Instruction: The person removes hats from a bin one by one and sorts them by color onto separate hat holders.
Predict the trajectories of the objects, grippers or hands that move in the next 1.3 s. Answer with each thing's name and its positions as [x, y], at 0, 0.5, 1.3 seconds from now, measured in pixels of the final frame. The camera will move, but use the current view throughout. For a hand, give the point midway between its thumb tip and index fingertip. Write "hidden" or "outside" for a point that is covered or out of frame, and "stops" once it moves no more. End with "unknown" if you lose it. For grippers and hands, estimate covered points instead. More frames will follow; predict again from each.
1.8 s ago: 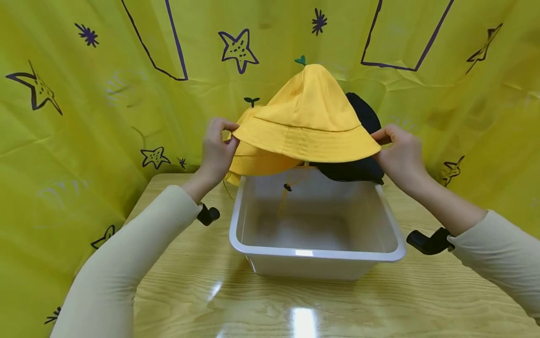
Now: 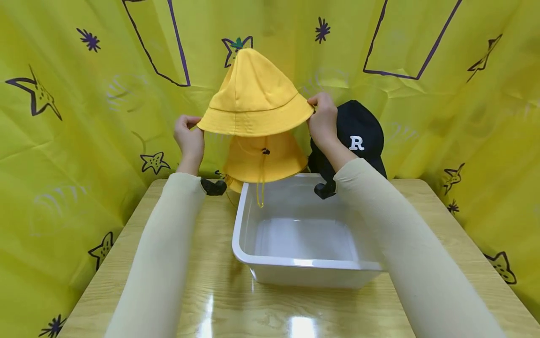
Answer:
yellow bucket hat with green sprout: [255, 97] [264, 127] [264, 151]
left hand: [206, 122] [225, 149] [232, 174]
right hand: [313, 106] [315, 138] [305, 162]

